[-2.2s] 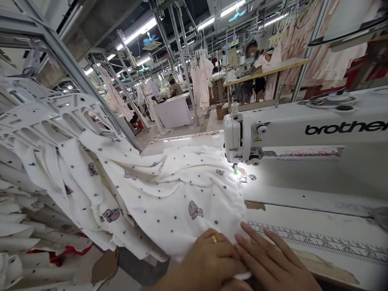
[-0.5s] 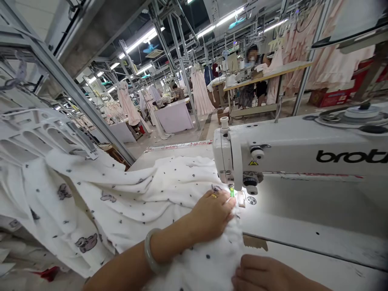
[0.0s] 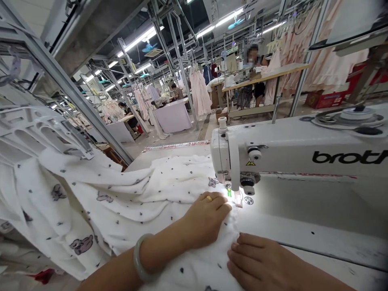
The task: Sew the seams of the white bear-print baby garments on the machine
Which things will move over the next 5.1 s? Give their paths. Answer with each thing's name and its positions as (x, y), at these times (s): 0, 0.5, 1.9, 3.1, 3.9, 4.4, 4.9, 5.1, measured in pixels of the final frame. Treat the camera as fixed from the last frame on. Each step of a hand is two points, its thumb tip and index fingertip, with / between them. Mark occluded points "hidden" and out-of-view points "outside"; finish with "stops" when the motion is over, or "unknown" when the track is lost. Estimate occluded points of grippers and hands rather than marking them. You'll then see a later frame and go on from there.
large white bear-print garment: (165, 204) (166, 201) (165, 200) (163, 196) (161, 189) stops
left hand: (218, 216)/(230, 212) (218, 212)/(229, 207) (241, 235)/(231, 216) (230, 219)/(231, 216) (222, 204)/(228, 203) (217, 206)/(225, 201) (229, 223)/(230, 222) (226, 215)/(228, 212)
right hand: (241, 270)/(233, 279) (237, 241)/(228, 248) (238, 211)/(231, 213) (245, 233)/(254, 246) (239, 210)/(233, 205) (241, 221)/(230, 217) (241, 258)/(239, 267) (238, 254)/(225, 241)

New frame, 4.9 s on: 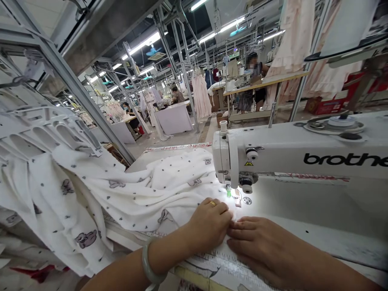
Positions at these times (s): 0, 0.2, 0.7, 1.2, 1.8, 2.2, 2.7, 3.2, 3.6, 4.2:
left hand: (229, 221)/(229, 221) (226, 214)/(228, 211) (228, 214)/(227, 215) (216, 210)/(229, 202) (225, 218)/(229, 217) (231, 216)/(227, 221) (230, 221)/(229, 221) (224, 211)/(226, 208) (225, 209)/(228, 205) (220, 205)/(227, 196)
right hand: (239, 253)/(237, 261) (237, 249)/(225, 237) (237, 249)/(232, 250) (243, 222)/(232, 221) (239, 226)/(247, 238) (238, 229)/(247, 241) (242, 225)/(237, 227) (241, 217)/(229, 210) (239, 216)/(231, 211) (238, 215)/(230, 195)

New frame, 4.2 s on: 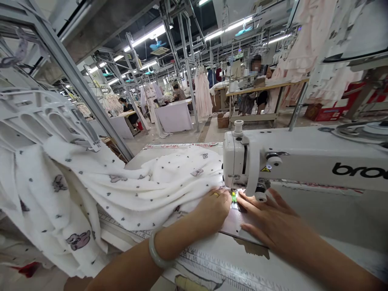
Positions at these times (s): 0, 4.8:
left hand: (223, 210)/(231, 201) (152, 169)/(167, 171)

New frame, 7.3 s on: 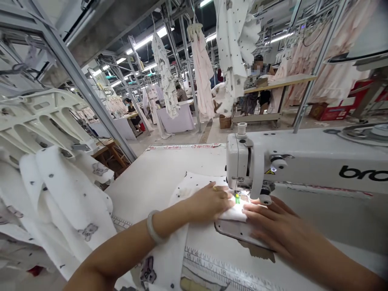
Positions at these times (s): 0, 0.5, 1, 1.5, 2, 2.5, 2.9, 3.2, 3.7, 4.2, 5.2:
small white bear-print panel with ruffles: (185, 218) (188, 215) (186, 215) (187, 211) (187, 211) (185, 210) (191, 232) (196, 240) (204, 245) (205, 241) (199, 223)
left hand: (227, 209)/(234, 211) (229, 209)/(239, 211) (231, 212)/(239, 214) (225, 207)/(238, 206) (223, 206)/(238, 203) (223, 197)/(232, 196) (202, 184)/(203, 177) (228, 226)/(218, 223) (248, 225)/(234, 217) (234, 226)/(242, 222) (225, 215)/(238, 211)
right hand: (251, 230)/(243, 221) (253, 226)/(245, 216) (249, 230)/(236, 212) (249, 228)/(239, 207) (251, 225)/(243, 210) (251, 221)/(243, 207) (251, 222)/(243, 209) (250, 225)/(240, 212) (244, 238)/(233, 213) (245, 232)/(238, 218) (244, 221)/(235, 211)

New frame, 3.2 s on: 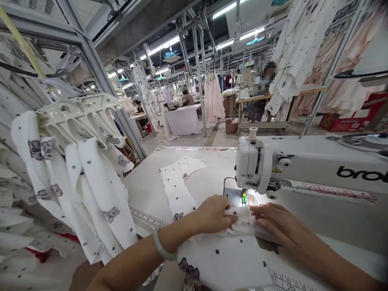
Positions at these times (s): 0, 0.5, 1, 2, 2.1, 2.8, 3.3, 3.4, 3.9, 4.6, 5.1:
small white bear-print panel with ruffles: (206, 230) (214, 234) (215, 232) (208, 217) (209, 217) (210, 217) (210, 216) (209, 215) (210, 215) (211, 209) (211, 207)
left hand: (236, 220)/(227, 217) (255, 217)/(242, 212) (242, 220)/(249, 218) (233, 212)/(245, 209) (233, 212)/(245, 209) (235, 207)/(244, 208) (233, 209)/(244, 210) (238, 211)/(245, 210) (239, 206)/(244, 210) (228, 200)/(243, 204) (230, 194)/(233, 189)
right hand: (257, 220)/(247, 210) (251, 230)/(241, 209) (252, 225)/(246, 214) (251, 217)/(243, 208) (251, 218)/(242, 207) (254, 218)/(245, 209) (256, 217)/(250, 204) (257, 217)/(250, 205) (256, 224)/(252, 224) (256, 220)/(248, 205) (259, 216)/(254, 209)

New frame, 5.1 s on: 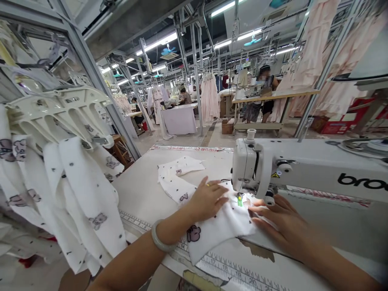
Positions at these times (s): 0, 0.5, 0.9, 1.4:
small white bear-print panel with ruffles: (206, 210) (188, 226) (216, 243) (215, 239)
left hand: (225, 197)/(229, 191) (169, 223)/(166, 231) (244, 267)/(242, 236) (243, 239)/(242, 211)
right hand: (254, 221)/(249, 213) (248, 232)/(238, 219) (246, 249)/(231, 228) (247, 238)/(233, 214)

